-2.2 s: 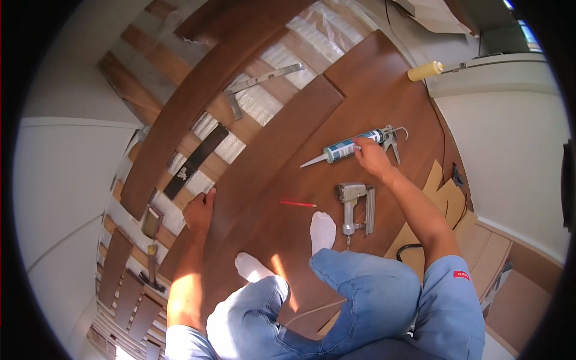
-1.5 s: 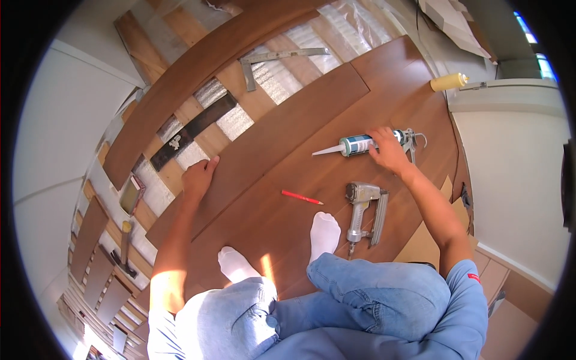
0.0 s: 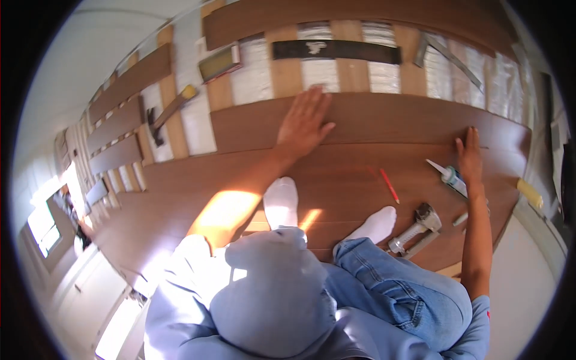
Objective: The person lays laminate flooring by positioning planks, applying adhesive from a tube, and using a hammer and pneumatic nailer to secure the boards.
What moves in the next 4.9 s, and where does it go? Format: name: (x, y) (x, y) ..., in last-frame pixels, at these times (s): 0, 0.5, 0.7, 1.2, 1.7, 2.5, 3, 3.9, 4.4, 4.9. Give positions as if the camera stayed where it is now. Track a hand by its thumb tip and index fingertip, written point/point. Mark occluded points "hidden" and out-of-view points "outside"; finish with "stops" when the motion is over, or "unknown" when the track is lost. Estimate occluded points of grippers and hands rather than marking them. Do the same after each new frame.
brown laminate plank: (360, 119) (372, 121) (393, 122) (408, 119) (367, 121) (300, 128) (283, 143) (100, 180) hidden hidden
left hand: (331, 119)/(326, 93) (327, 127)/(325, 98) (322, 126)/(323, 98) (320, 127)/(320, 98) unknown
right hand: (460, 139)/(472, 128) (437, 111)/(453, 96) (435, 116)/(449, 97) (478, 119)/(492, 114) (373, 116)/(391, 87) (352, 119)/(353, 89) (356, 118)/(355, 86) (286, 106)/(229, 50) unknown

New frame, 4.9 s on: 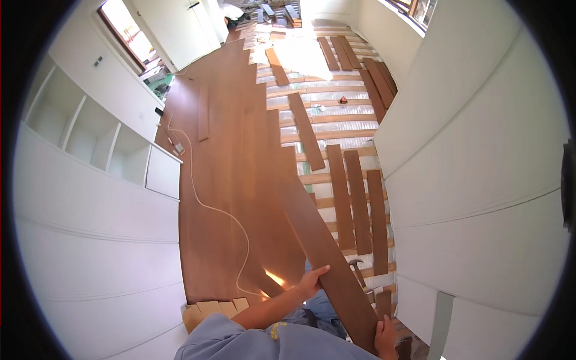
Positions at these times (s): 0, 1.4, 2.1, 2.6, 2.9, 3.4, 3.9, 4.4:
brown laminate plank: (326, 259) (317, 74) (302, 69) (306, 76) (302, 70) stops
brown laminate plank: (306, 130) (306, 130) (306, 130) (306, 130) (284, 91) (274, 69) (284, 67) (288, 141)
left hand: (327, 266)/(331, 265) (227, 79)/(227, 83) unknown
right hand: (377, 322)/(383, 316) (335, 87)/(338, 100) (311, 75)/(314, 82) (311, 84)/(314, 88) (290, 87)/(289, 90) (278, 59)/(276, 65) (287, 50)/(291, 56) (269, 73)/(273, 84)

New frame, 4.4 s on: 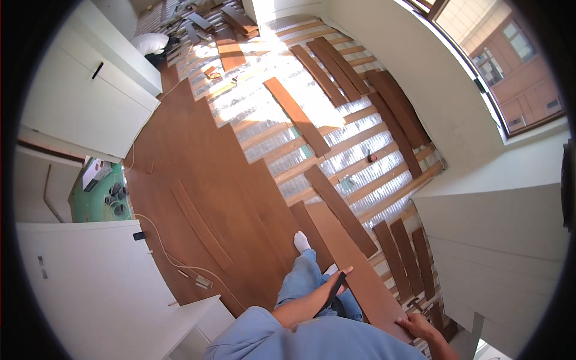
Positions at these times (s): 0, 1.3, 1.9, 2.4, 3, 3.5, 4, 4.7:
brown laminate plank: (356, 268) outside outside (427, 358) (418, 336) (416, 337) (414, 336) (411, 334)
left hand: (352, 267)/(357, 263) (411, 357)/(407, 347) outside/(425, 358) (438, 357)/(434, 353) (425, 334)/(422, 330) (421, 333)/(417, 328) (420, 334)/(417, 331) (409, 337)/(414, 332)
right hand: (397, 321)/(402, 327) outside outside outside (414, 353)/(414, 351) (419, 345)/(421, 343) stops

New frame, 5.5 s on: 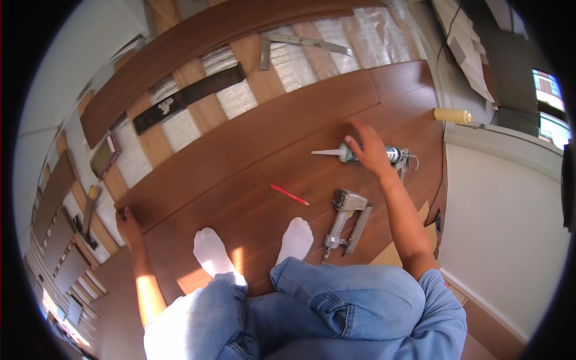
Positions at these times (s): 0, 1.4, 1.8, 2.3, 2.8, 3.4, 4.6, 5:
caulking gun with teal adhesive tube: (371, 155) (314, 151) (249, 165) (200, 173) (165, 191) (157, 193) (401, 99) (440, 93)
brown laminate plank: (248, 139) (224, 122) stops
left hand: (125, 207)/(120, 206) (246, 201)/(240, 180) (204, 175)/(212, 162) (158, 202)/(169, 185) (142, 224)/(151, 205) (141, 228)/(148, 206) (232, 239)/(231, 232) (227, 238)/(227, 232)
right hand: (348, 139)/(354, 119) (334, 163)/(315, 133) (306, 167)/(291, 145) (334, 148)/(264, 157) (209, 214)/(198, 179) (183, 210)/(175, 182) (462, 117)/(454, 116) (483, 109)/(473, 114)

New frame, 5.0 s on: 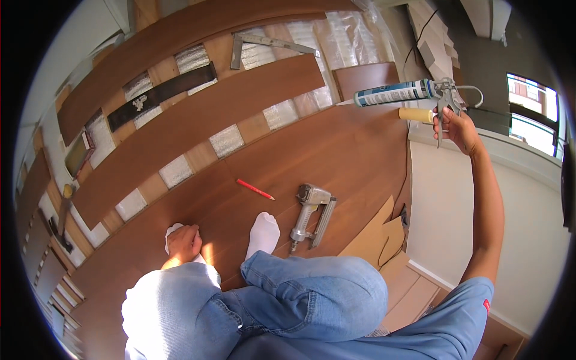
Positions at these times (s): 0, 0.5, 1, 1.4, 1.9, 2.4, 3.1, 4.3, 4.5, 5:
caulking gun with teal adhesive tube: (403, 93) (400, 114) (398, 114) (394, 115) (400, 120) (395, 95) (390, 118) stops
brown laminate plank: (193, 121) (193, 121) (193, 121) (193, 121) (193, 121) (193, 121) (192, 124) (215, 133) stops
left hand: (197, 234)/(197, 228) (196, 234)/(197, 228) (195, 234)/(196, 230) (195, 234)/(196, 230) (195, 234)/(197, 229) (193, 235)/(193, 229) (150, 172)/(143, 127) (177, 185)/(175, 134) (179, 185)/(178, 134) (180, 185)/(182, 136)
right hand: (445, 107)/(435, 112) (453, 143)/(424, 136) (420, 156)/(412, 143) (417, 157)/(406, 147) (442, 167)/(414, 148) (377, 142)/(392, 127) (379, 151)/(389, 143) (306, 122)/(315, 105) stops

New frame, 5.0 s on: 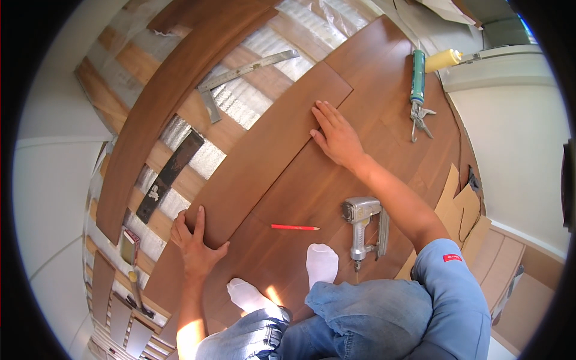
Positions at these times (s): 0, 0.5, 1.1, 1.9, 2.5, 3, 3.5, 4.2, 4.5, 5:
brown laminate plank: (249, 173) (247, 186) (252, 182) (248, 187) (232, 201) (239, 196) stops
claw hammer with wooden handle: (136, 293) (136, 293) (136, 293) (136, 293) (136, 293) (139, 290) (148, 300) (232, 113) (245, 133) (219, 108)
left hand: (222, 247)/(202, 208) (232, 228)/(214, 203) (161, 280)/(160, 282) (166, 269)/(164, 285) (168, 274)/(162, 282) (130, 281)/(136, 281) (169, 291)/(165, 291) (188, 219)/(186, 219) stops
right hand: (315, 131)/(317, 109) (315, 128)/(316, 109) (265, 116)/(267, 87) (234, 115)/(231, 82) (256, 119)/(250, 96) (259, 119)/(252, 98) (175, 221)/(165, 202) (233, 117)/(243, 106) (225, 139)/(242, 131) (224, 109)/(224, 100)

